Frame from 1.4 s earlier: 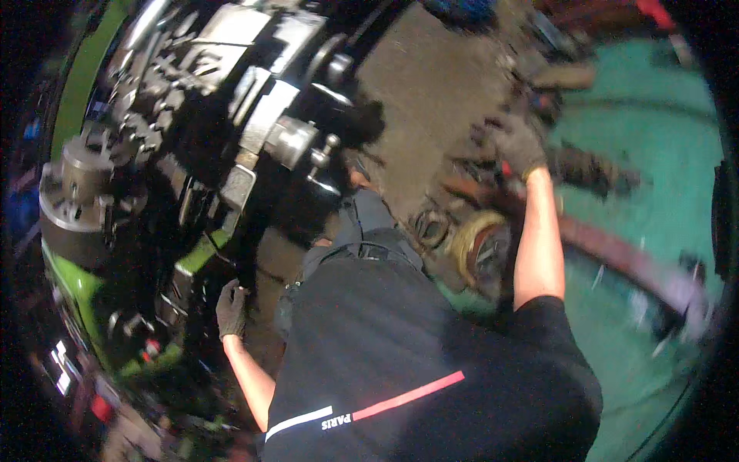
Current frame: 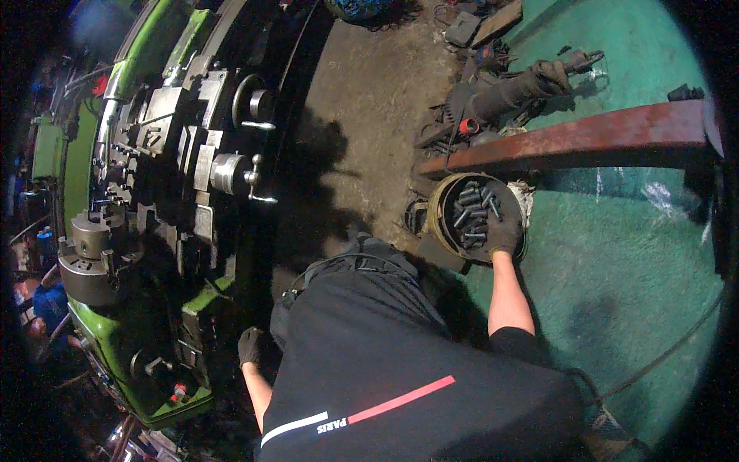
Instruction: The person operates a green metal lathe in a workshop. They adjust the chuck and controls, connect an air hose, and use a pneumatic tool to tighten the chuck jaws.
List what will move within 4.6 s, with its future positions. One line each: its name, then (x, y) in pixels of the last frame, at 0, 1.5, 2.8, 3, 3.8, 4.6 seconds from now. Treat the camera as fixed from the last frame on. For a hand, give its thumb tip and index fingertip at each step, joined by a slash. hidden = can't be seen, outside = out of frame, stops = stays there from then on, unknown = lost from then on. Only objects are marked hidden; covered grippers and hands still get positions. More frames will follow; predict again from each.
short hollow metal sleeve: (493, 206) (204, 284) (149, 260) (148, 252) (135, 254) (152, 236)
left hand: (258, 330)/(258, 328) (310, 374)/(314, 372) (300, 377)/(305, 378) (303, 377)/(309, 378) (344, 372)/(351, 372) (259, 374)/(261, 375)
right hand: (491, 209)/(498, 203) (214, 283)/(206, 283) (152, 287)/(150, 259) (149, 273)/(148, 251) (135, 257)/(133, 247) (152, 245)/(154, 244)

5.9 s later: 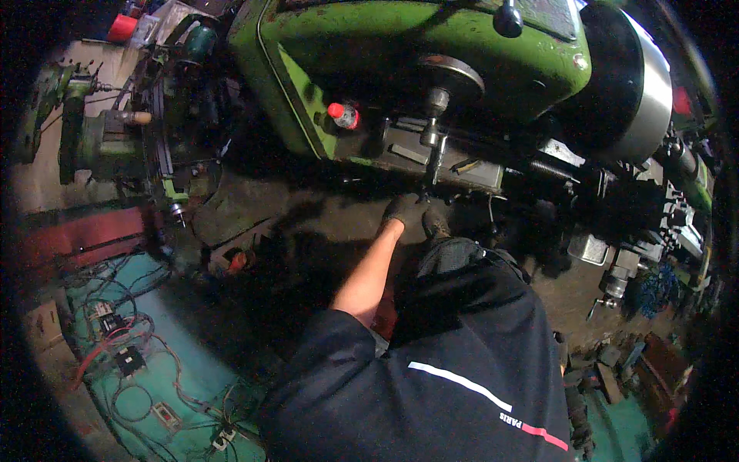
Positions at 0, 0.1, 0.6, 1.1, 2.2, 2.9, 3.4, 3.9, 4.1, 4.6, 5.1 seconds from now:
short hollow metal sleeve: hidden hidden (562, 333) (600, 297) hidden (614, 289) (616, 282) (613, 287) (611, 286) (616, 282) (607, 270)
T-handle chuck key: (439, 152) (439, 152) (440, 148) (452, 150) (607, 237) (628, 271) (650, 263) (654, 261) (661, 266) (678, 280) (675, 278)
long steel extension pipe: hidden hidden hidden hidden hidden hidden (523, 159) (491, 142) (489, 141) (489, 158) (574, 193)
left hand: (429, 202)/(419, 203) (428, 195)/(415, 197) (444, 173)/(433, 174) (451, 167)/(449, 157) (468, 151)/(464, 137) (466, 140)/(463, 132) (496, 168)/(510, 147) (502, 149)/(500, 131) (445, 105)/(454, 108) (433, 127)/(448, 139) (542, 158)/(558, 193)
right hand: (548, 330)/(549, 331) (548, 329)/(549, 331) (552, 330)/(553, 330) (587, 287)/(588, 282) (582, 247)/(589, 238) (602, 277)/(603, 273) (598, 273)/(600, 267) (592, 273)/(600, 261) (590, 274)/(597, 257) (593, 283)/(604, 250) (586, 283)/(593, 257)

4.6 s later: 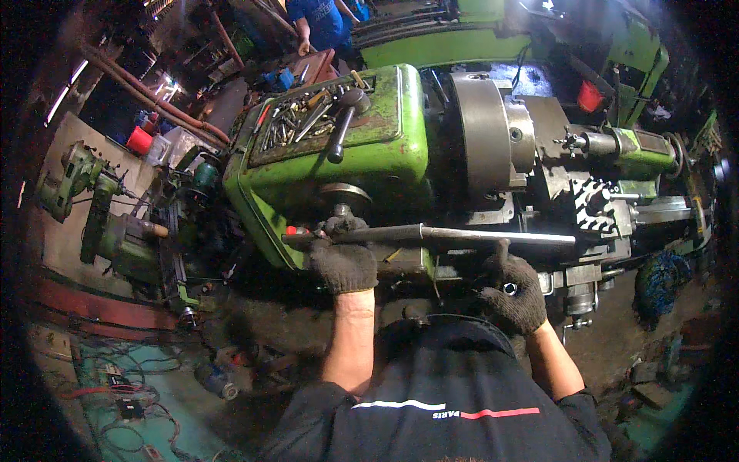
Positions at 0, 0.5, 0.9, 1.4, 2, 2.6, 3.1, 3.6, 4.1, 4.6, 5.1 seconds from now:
short hollow metal sleeve: (509, 289) (498, 284) (505, 279) (509, 269) (505, 286) outside outside hidden outside (580, 382) (634, 251)
T-handle chuck key: (503, 241) (492, 244) (497, 242) (496, 238) (498, 248) (635, 426) hidden hidden (622, 446) (571, 356) (548, 192)
long steel extension pipe: (352, 236) (371, 231) (381, 233) (384, 213) (384, 207) (631, 371) (634, 446) hidden (617, 403) (545, 329) hidden
left hand: (314, 226)/(321, 230) (325, 219)/(353, 234) (348, 205)/(362, 236) (356, 184)/(373, 218) (353, 178)/(361, 208) (524, 273)/(533, 284) (513, 270)/(518, 276) (536, 285)/(539, 282) (533, 319)/(536, 300) (534, 342)/(570, 291) (540, 198)/(551, 165)
right hand: (476, 297)/(485, 269) (469, 299)/(480, 279) (477, 292)/(484, 274) (472, 281)/(479, 273) (469, 288)/(471, 279) (585, 447)/(596, 444) outside/(621, 453) unknown

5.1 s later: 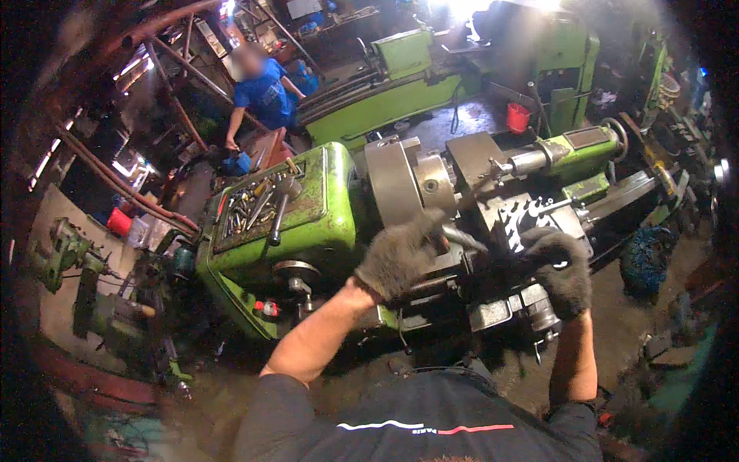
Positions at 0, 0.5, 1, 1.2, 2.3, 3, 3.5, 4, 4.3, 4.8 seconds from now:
short hollow metal sleeve: (560, 263) (609, 254) (609, 249) (603, 244) (563, 187) (565, 209) (565, 226) stops
T-handle chuck key: (453, 237) (426, 167) (424, 178) (421, 175) (412, 126) (417, 161) (403, 165) (408, 161) (402, 161) (400, 148)
long steel extension pipe: hidden hidden hidden hidden (335, 156) (391, 121) (380, 129) (389, 111) (388, 110) (418, 95)
round steel lathe chuck: (406, 185) (406, 185) (406, 185) (406, 185) (410, 207) stops
left hand: (445, 244)/(451, 213) (426, 173)/(414, 166) (428, 188)/(413, 182) (427, 183)/(412, 174) (417, 134)/(403, 123) (419, 152)/(410, 143) (401, 143)/(379, 111) (394, 148)/(396, 114) (404, 143)/(384, 115) (405, 134)/(418, 102)
right hand: (529, 277)/(530, 259) (589, 255)/(592, 244) (592, 248)/(593, 238) (586, 245)/(588, 235) (554, 171)/(558, 168) (546, 205)/(547, 203) (547, 214)/(549, 209) (543, 223)/(547, 225) (544, 218)/(547, 225) (547, 210)/(550, 211)

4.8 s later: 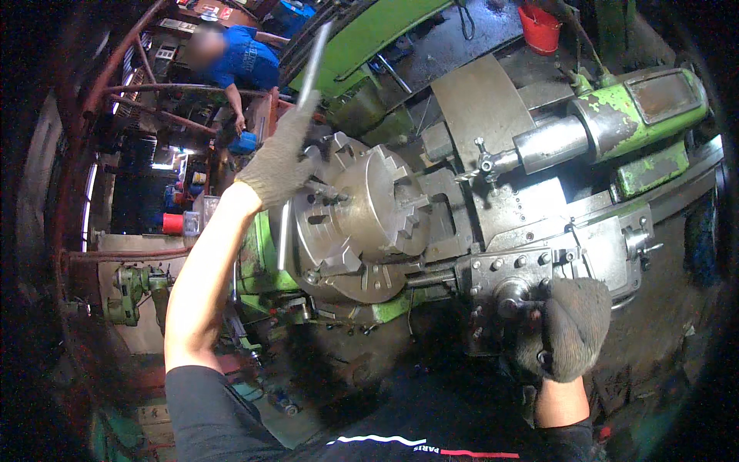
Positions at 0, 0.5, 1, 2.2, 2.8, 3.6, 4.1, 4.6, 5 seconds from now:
short hollow metal sleeve: (545, 358) hidden hidden (538, 314) (543, 304) (544, 285) (550, 279) (424, 334) (380, 333)
T-handle chuck key: (303, 187) (322, 159) (324, 195) (327, 149) (308, 190) (303, 198) (296, 208) stops
long steel extension pipe: (311, 79) (373, 58) (409, 71) (417, 89) (429, 153) (419, 166) (405, 174) stops
left hand: (311, 153)/(314, 92) (340, 152)/(318, 102) (345, 189)/(315, 162) (366, 134)/(340, 127) (340, 183)/(324, 162) (346, 190)/(306, 149) (355, 255)/(320, 237) (426, 355)/(408, 326) (394, 332)/(385, 317)
right hand: (526, 312)/(541, 302) (510, 313)/(523, 298) (511, 293)/(521, 286) (524, 274)/(530, 272) (527, 265)/(534, 263) (527, 252)/(535, 251) (526, 246)/(538, 241) (403, 344)/(411, 283) (362, 360)/(373, 297)

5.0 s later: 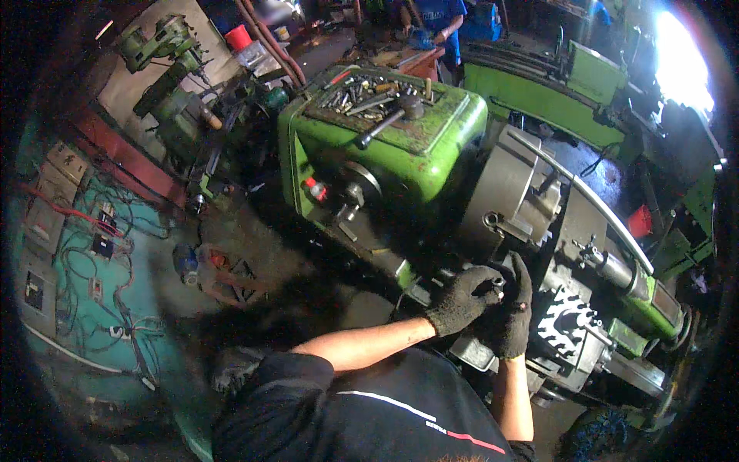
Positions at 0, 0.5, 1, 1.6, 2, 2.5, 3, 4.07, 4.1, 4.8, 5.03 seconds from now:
short hollow metal sleeve: (498, 285) (369, 131) hidden hidden hidden hidden (414, 65) hidden hidden hidden hidden
left hand: (492, 293)/(495, 277) (374, 135)/(374, 127) (407, 109)/(401, 108) (423, 90)/(421, 89) (430, 99)/(423, 92) (426, 70)/(430, 54) (407, 49)/(420, 51) (410, 45)/(412, 39) (408, 41)/(410, 36) (506, 428)/(530, 422) (517, 459)/(534, 450)
right hand: (516, 293)/(515, 257) (525, 358)/(534, 347) (507, 419)/(518, 413) (474, 445)/(471, 448) (432, 449)/(430, 452) (418, 454)/(416, 457) (441, 441)/(441, 444) (370, 449)/(365, 449) (371, 450)/(366, 450) outside outside

